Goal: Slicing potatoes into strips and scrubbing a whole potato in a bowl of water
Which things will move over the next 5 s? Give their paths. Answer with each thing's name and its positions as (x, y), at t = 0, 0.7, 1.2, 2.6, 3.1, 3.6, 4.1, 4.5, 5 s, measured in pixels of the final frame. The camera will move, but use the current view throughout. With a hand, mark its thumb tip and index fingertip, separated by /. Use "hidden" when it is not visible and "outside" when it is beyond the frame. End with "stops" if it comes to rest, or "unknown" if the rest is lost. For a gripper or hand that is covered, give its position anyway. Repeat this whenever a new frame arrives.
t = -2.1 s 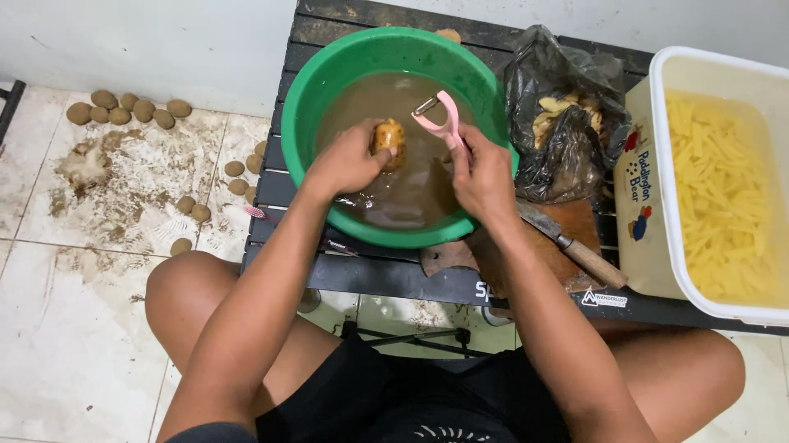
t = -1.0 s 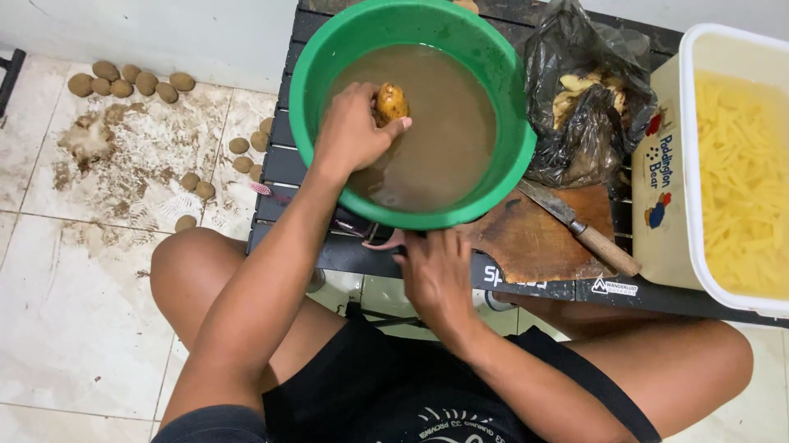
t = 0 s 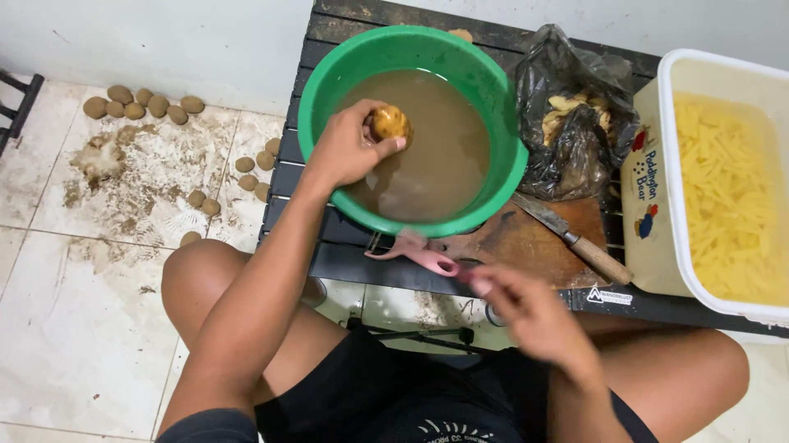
pink toothbrush: (470, 276) (433, 120) (434, 123) (437, 127) (433, 129) (431, 125) (423, 135) (420, 132) (431, 124)
left hand: (397, 146)/(385, 112) (395, 134)/(386, 115) (380, 110)/(397, 117) (387, 155)/(380, 124) (393, 156)/(379, 130) (398, 151)/(373, 129) (398, 151)/(374, 130) (400, 147)/(376, 124) (400, 151)/(379, 125)
right hand: (481, 290)/(469, 276) (448, 127)/(463, 137) (452, 135)/(467, 138) (452, 136)/(471, 143) (449, 139)/(469, 149) (446, 138)/(469, 150) (442, 141)/(463, 152) (438, 139)/(458, 151) (448, 135)/(469, 149)

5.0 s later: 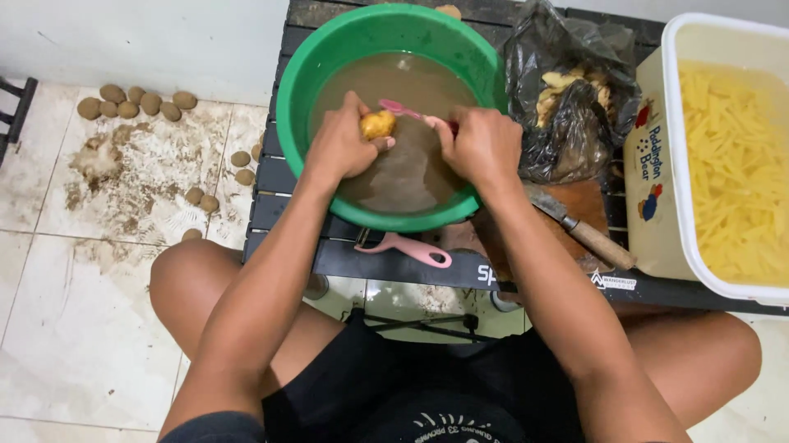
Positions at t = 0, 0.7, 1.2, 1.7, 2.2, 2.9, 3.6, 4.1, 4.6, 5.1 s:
pink toothbrush: (418, 116) (404, 131) (404, 129) (417, 115) (420, 119) (409, 128) (417, 118) (405, 125) (423, 121) (407, 126)
left hand: (388, 146)/(365, 120) (389, 147)/(365, 117) (388, 147)/(365, 114) (380, 153)/(366, 125) (378, 153)/(368, 127) (381, 140)/(366, 124) (376, 135)/(370, 120) (376, 133)/(366, 107) (373, 147)/(360, 119) (383, 143)/(375, 132)
right hand: (437, 126)/(459, 139) (426, 138)/(445, 144) (426, 138)/(446, 144) (435, 125)/(458, 136) (436, 128)/(460, 137) (427, 136)/(445, 143) (437, 131)/(456, 137) (426, 135)/(451, 142) (439, 131)/(461, 136) (431, 136)/(446, 137)

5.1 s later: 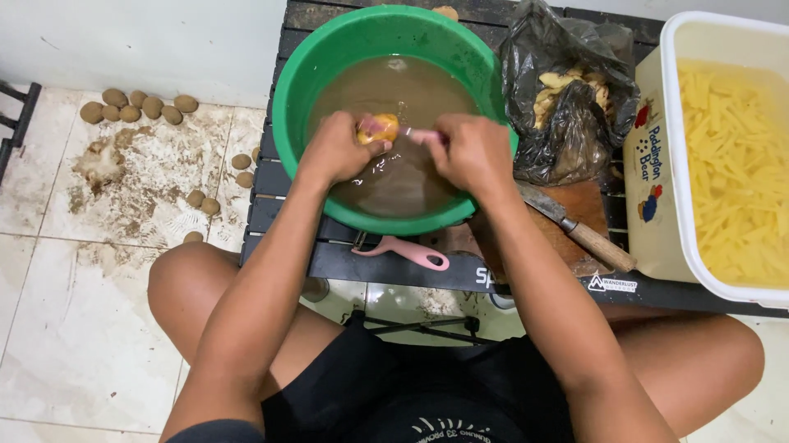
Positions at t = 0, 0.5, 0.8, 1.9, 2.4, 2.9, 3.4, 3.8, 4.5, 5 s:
whole yellow-brown potato: (378, 129) (375, 130) (372, 133) (371, 134) (372, 142) (373, 139) (372, 143) (374, 140) (379, 145) (376, 132)
pink toothbrush: (404, 132) (403, 140) (406, 134) (418, 117) (404, 139) (399, 142) (406, 133) (411, 132) (420, 116) (417, 126)
left hand: (380, 149)/(373, 137) (379, 151)/(369, 128) (378, 151)/(368, 122) (377, 152)/(362, 128) (373, 161)/(355, 153) (377, 159)/(349, 153) (375, 163)/(356, 152) (373, 158)/(357, 148) (371, 159)/(363, 149) (373, 150)/(357, 153)
right hand: (428, 141)/(443, 142) (427, 147)/(444, 150) (428, 140)/(448, 146) (437, 129)/(458, 137) (420, 144)/(440, 151) (421, 147)/(434, 152) (424, 141)/(444, 148) (430, 138)/(449, 146) (436, 128)/(460, 134) (437, 135)/(456, 143)

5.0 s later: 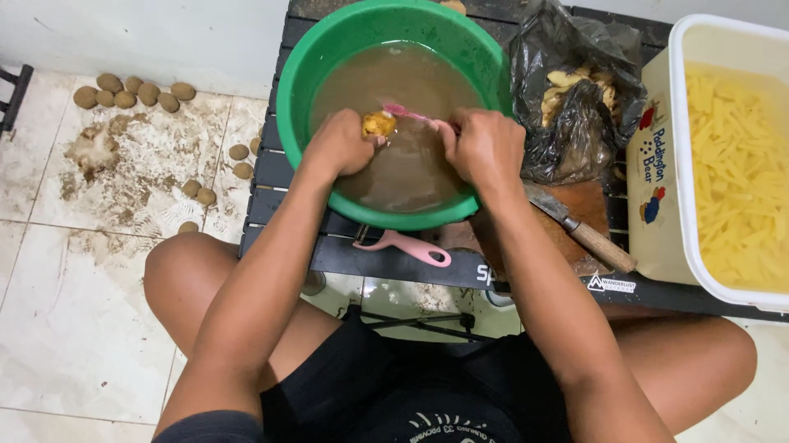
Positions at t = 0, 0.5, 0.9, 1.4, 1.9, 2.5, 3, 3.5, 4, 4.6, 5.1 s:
whole yellow-brown potato: (378, 124) (373, 123) (378, 122) (379, 115) (382, 119) (375, 128) (377, 113) (379, 115) (374, 119) (370, 115) (369, 111)
pink toothbrush: (420, 118) (410, 124) (415, 117) (401, 127) (420, 110) (419, 109) (405, 127) (414, 113) (412, 116) (412, 114) (403, 126)
left hand: (375, 142)/(358, 145) (371, 137)/(357, 143) (372, 138)/(360, 143) (378, 134)/(368, 137) (381, 133)/(371, 131) (379, 145)/(364, 123) (380, 139)/(367, 137) (388, 127)/(376, 102) (383, 140)/(366, 113) (382, 135)/(363, 101) (382, 140)/(371, 99)
right hand: (440, 128)/(459, 136) (427, 132)/(444, 138) (433, 128)/(448, 133) (424, 135)/(440, 141) (438, 125)/(458, 133) (438, 123)/(458, 130) (426, 135)/(445, 138) (436, 126)/(455, 134) (432, 127)/(453, 136) (434, 127)/(453, 135) (426, 134)/(438, 138)

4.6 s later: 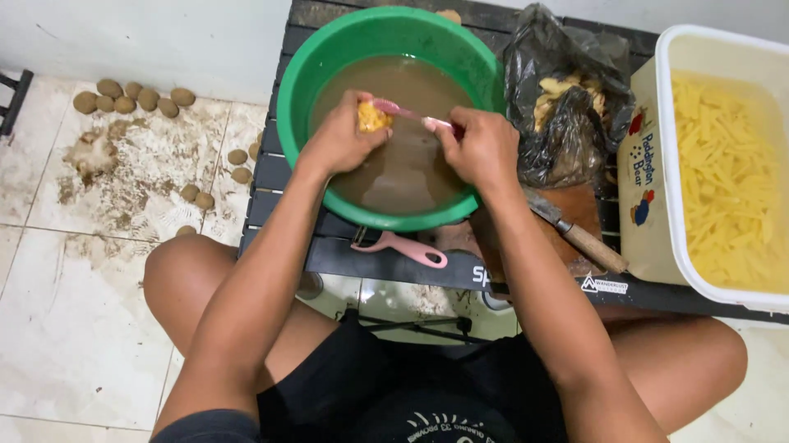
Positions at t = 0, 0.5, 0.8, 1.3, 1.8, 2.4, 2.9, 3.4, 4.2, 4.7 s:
left hand: (385, 137)/(366, 103) (385, 142)/(374, 102) (379, 144)/(372, 105) (373, 139)/(362, 103) (379, 138)/(366, 107) (380, 121)/(364, 105) (361, 91)/(378, 107) (363, 88)/(384, 100) (358, 101)/(379, 106) (368, 114)/(379, 103)

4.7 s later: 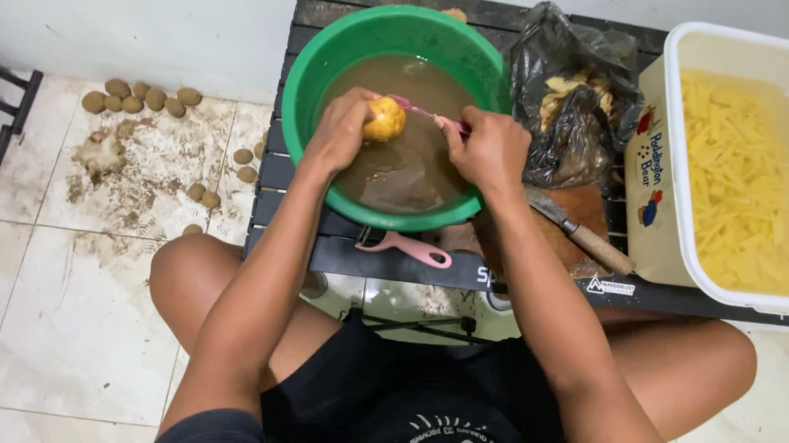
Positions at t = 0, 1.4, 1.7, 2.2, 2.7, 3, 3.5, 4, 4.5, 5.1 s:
left hand: (371, 113)/(382, 101) (381, 142)/(379, 106) (377, 134)/(378, 100) (378, 132)/(377, 94) (393, 133)/(378, 89) stops

